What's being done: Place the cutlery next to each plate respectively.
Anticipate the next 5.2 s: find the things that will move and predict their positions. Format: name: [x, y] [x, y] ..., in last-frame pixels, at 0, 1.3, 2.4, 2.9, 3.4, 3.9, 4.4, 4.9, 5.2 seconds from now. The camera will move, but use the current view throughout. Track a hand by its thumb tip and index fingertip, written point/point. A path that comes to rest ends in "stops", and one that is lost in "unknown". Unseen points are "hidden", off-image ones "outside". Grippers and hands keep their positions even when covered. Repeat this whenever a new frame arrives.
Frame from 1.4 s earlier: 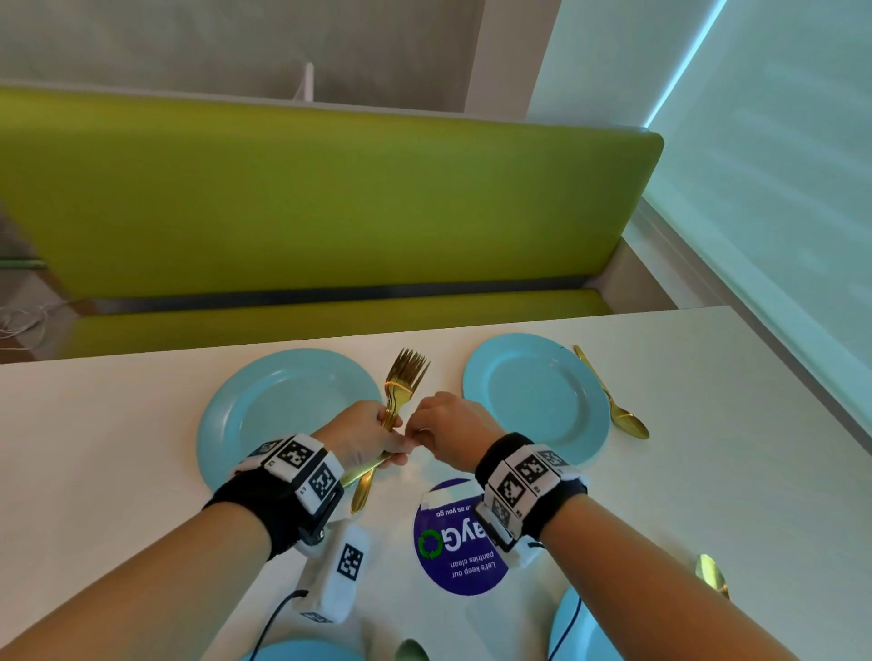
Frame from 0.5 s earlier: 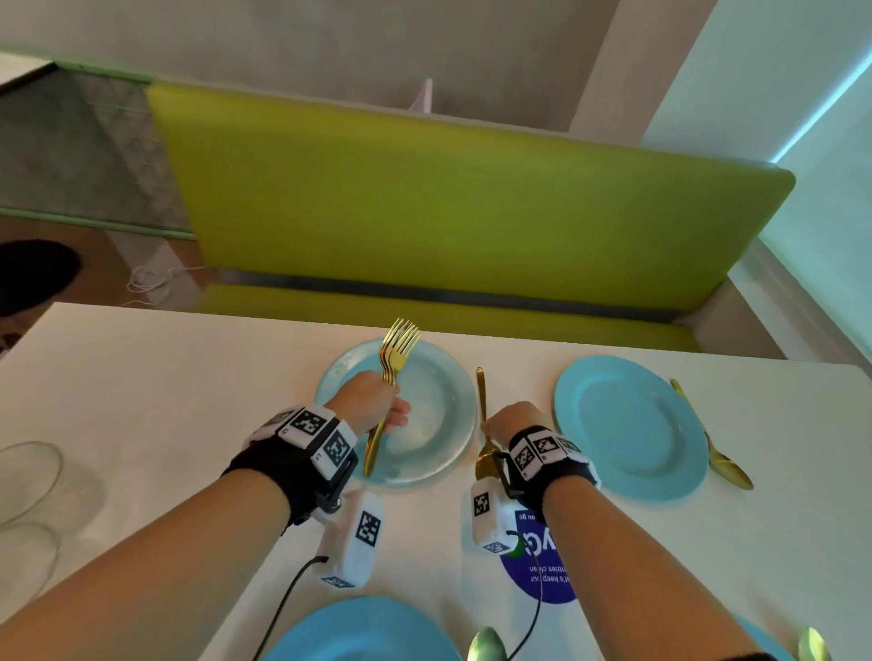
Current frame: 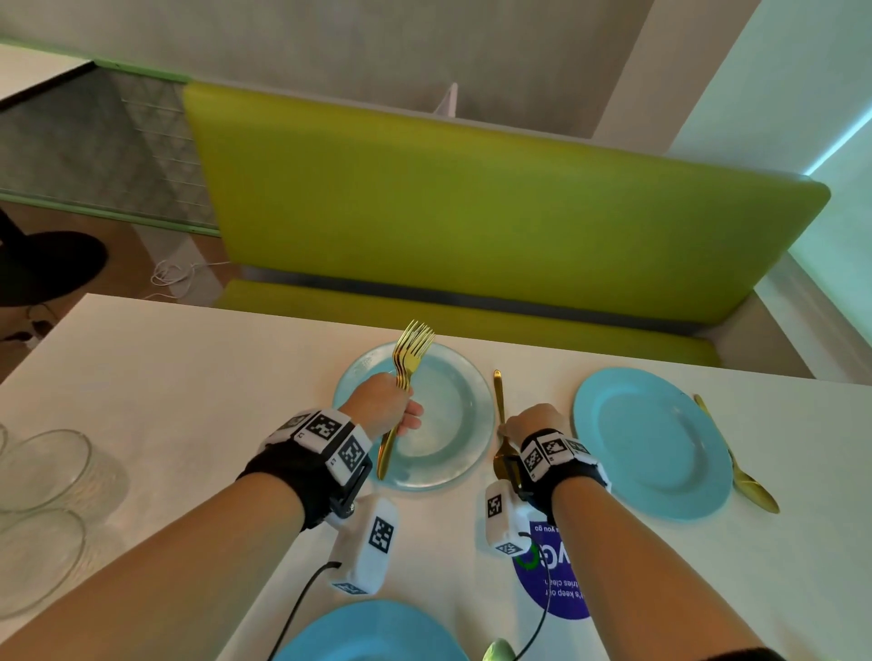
gold fork: hidden hidden hidden [478, 401] [508, 426] [547, 443] [554, 435] [562, 427] [563, 426]
gold forks: [401, 394] [415, 393] [432, 406] [453, 426] [426, 391] [422, 393] [428, 394] stops
left hand: [407, 389]/[413, 393] [420, 390]/[429, 393] [433, 405]/[442, 411] [465, 444]/[468, 455] [434, 389]/[439, 404] [432, 386]/[433, 393] [435, 391]/[443, 399] stops
right hand: [506, 427]/[509, 431] [505, 425]/[515, 433] [497, 399]/[491, 403] [469, 434]/[458, 433] [534, 430]/[526, 439] [551, 445]/[559, 451] [555, 434]/[571, 445] [561, 428]/[583, 440] [563, 428]/[585, 443]

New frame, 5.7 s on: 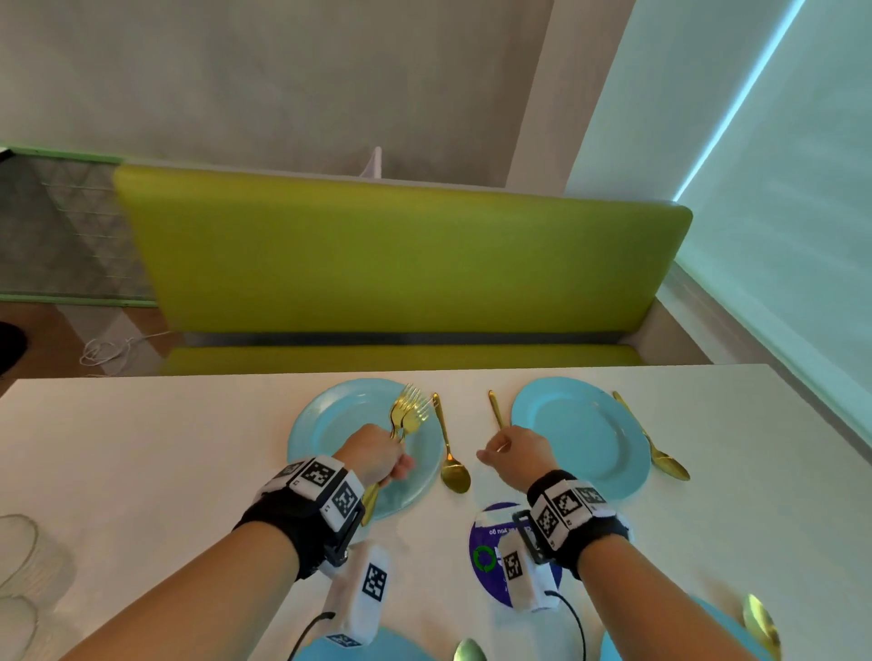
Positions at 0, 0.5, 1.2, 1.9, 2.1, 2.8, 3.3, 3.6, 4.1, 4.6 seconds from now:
gold fork: hidden [310, 496] [247, 515] [268, 489] [272, 487] [281, 452] [285, 443] [284, 438] [280, 450] [280, 450]
gold forks: [394, 444] [289, 520] [189, 439] [198, 412] [199, 411] [212, 412] [214, 418] [211, 416] [221, 446] [234, 577]
left hand: [393, 442]/[404, 455] [297, 560]/[311, 573] [181, 459]/[192, 471] [199, 408]/[217, 417] [202, 407]/[219, 415] [218, 404]/[230, 408] [218, 410]/[230, 418] [217, 409]/[226, 414] [229, 434]/[236, 446] [240, 573]/[241, 584]
right hand: [480, 446]/[489, 450] [324, 537]/[311, 518] [277, 516]/[269, 522] [267, 481]/[269, 481] [272, 477]/[282, 477] [288, 450]/[308, 444] [288, 445]/[310, 443] [288, 443]/[310, 443] [268, 451]/[278, 471] [255, 581]/[236, 601]

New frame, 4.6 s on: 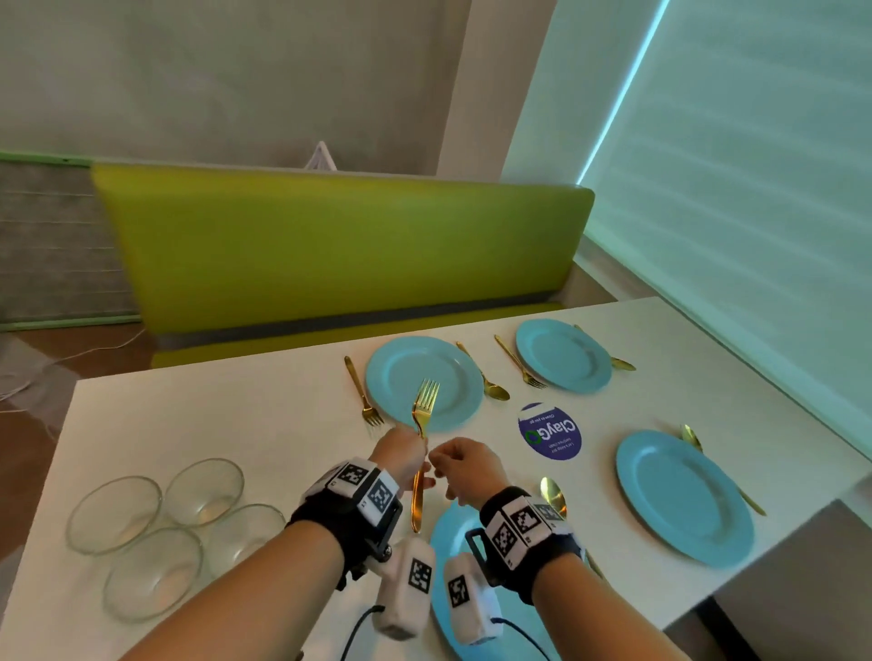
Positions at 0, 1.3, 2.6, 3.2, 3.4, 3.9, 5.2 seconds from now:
gold fork: hidden [632, 535] [629, 512] [631, 507] [635, 521] stops
gold forks: [421, 451] [563, 504] [568, 510] [569, 515] [567, 524] [490, 588] [402, 629]
left hand: [420, 450]/[432, 450] [563, 497]/[565, 494] [567, 499]/[569, 499] [564, 491]/[570, 504] [558, 499]/[568, 515] [478, 555]/[468, 562] [299, 641]/[304, 627]
right hand: [433, 452]/[431, 462] [632, 540]/[638, 550] [639, 523]/[650, 515] [633, 514]/[649, 505] [603, 519]/[610, 514] [492, 593]/[509, 604] [399, 641]/[428, 616]

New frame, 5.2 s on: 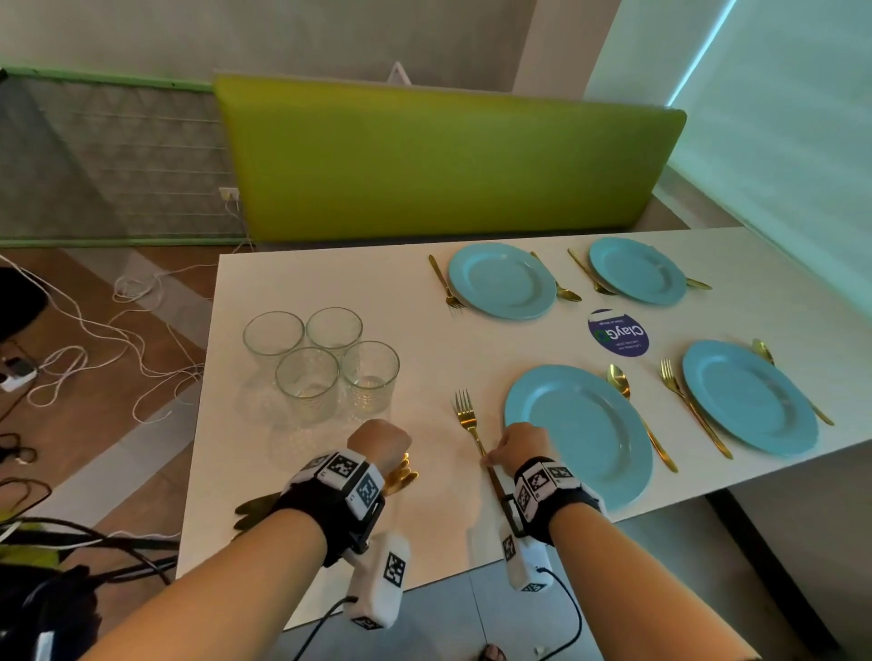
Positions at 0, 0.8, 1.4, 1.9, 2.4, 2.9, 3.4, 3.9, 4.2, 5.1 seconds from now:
gold forks: [484, 450] [502, 443] [504, 446] [495, 425] stops
bunch of gold knives: [327, 493] [327, 493] [327, 493] [327, 493] [322, 482] [349, 471] [427, 446] [455, 447] [459, 442] [427, 422]
gold knife: hidden hidden hidden hidden hidden hidden hidden hidden [468, 441] [480, 456]
left hand: [410, 436]/[409, 434] [410, 438]/[409, 434] [408, 440]/[408, 438] [329, 516]/[319, 441] [309, 485]/[320, 471] [317, 562]/[327, 520] [429, 449]/[432, 460] [448, 467]/[476, 457] [453, 465]/[481, 451] [423, 433]/[435, 421]
right hand: [480, 460]/[502, 450] [498, 454]/[524, 451] [504, 455]/[528, 450] [484, 443]/[501, 456] [446, 464]/[459, 472] [445, 478]/[454, 484] [442, 444]/[439, 465] [463, 440]/[460, 460] [468, 433]/[461, 451] [491, 466]/[479, 470]

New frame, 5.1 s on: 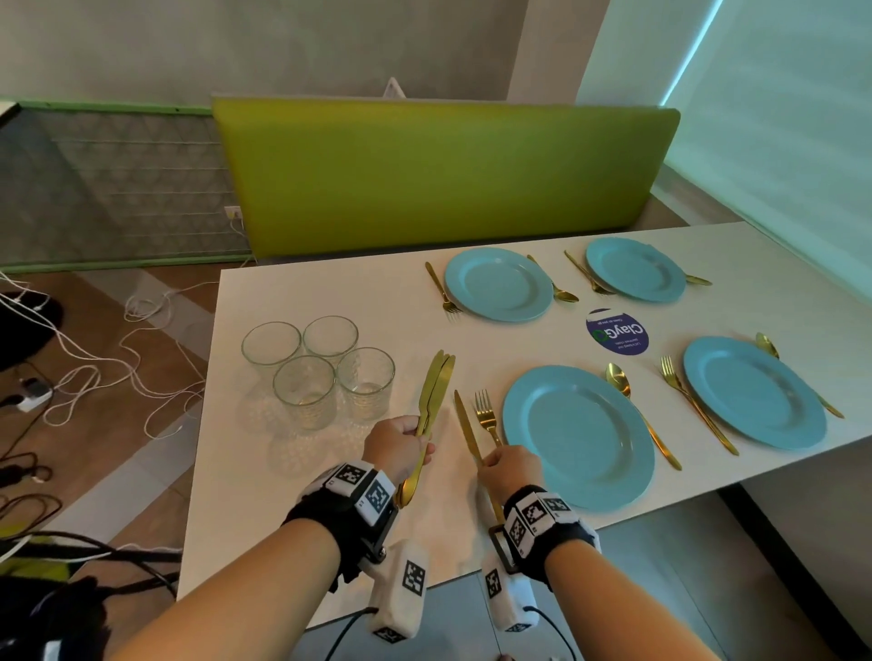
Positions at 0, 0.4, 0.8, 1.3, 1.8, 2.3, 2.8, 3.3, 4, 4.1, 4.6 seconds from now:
bunch of gold knives: [425, 427] [419, 422] [422, 416] [422, 418] [426, 419] [424, 426] [429, 429] [427, 429] [537, 400] [559, 395] [617, 342]
gold knife: [478, 458] [478, 445] [480, 443] [483, 441] [485, 446] [485, 446] [485, 449] [487, 448] [495, 397] stops
left hand: [420, 437]/[432, 424] [417, 434]/[425, 421] [420, 428]/[426, 417] [417, 432]/[424, 417] [421, 432]/[423, 416] [417, 439]/[423, 422] [423, 440]/[427, 423] [420, 440]/[425, 423] [519, 422]/[528, 406] [540, 421]/[548, 406] [596, 365]/[590, 355]
right hand: [489, 468]/[477, 473] [492, 455]/[483, 460] [493, 447]/[489, 453] [494, 446]/[490, 454] [503, 450]/[505, 454] [493, 464]/[499, 467] [495, 468]/[502, 474] [495, 466]/[503, 474] [529, 408]/[527, 419] [552, 408]/[549, 416] [660, 387]/[666, 393]

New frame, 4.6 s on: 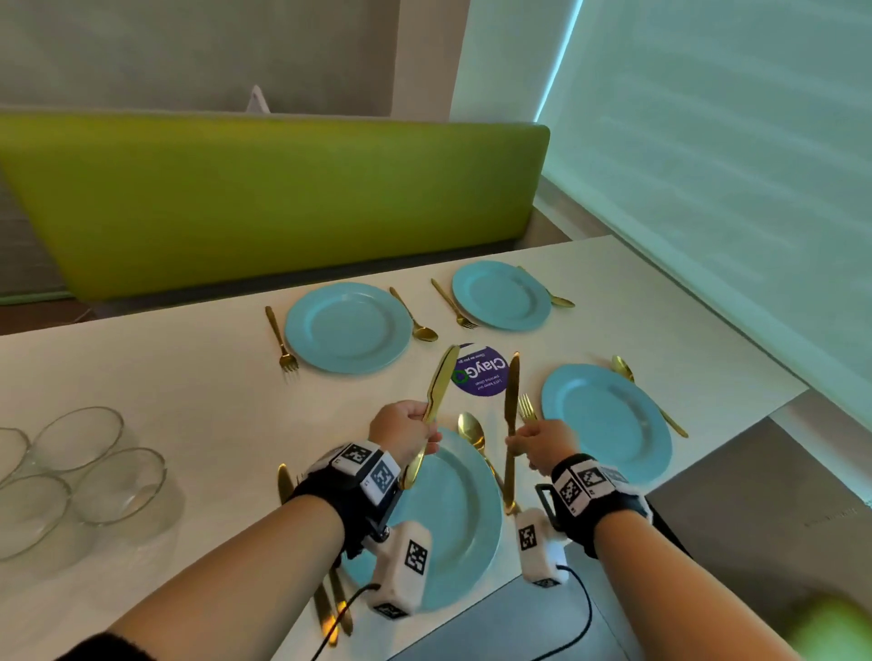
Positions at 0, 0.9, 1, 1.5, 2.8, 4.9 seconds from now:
bunch of gold knives: [431, 414] [460, 397] [461, 395] [463, 398] [486, 394] [326, 320]
gold knife: [511, 432] [517, 445] [517, 445] [520, 443] [525, 448] [525, 448]
left hand: [431, 428]/[430, 413] [464, 404]/[460, 394] [466, 403]/[462, 393] [469, 404]/[464, 395] [490, 405]/[486, 395] [335, 317]/[339, 319]
right hand: [505, 441]/[508, 449] [543, 443]/[541, 446] [543, 442]/[543, 445] [548, 441]/[549, 445] [574, 434]/[576, 435] unknown

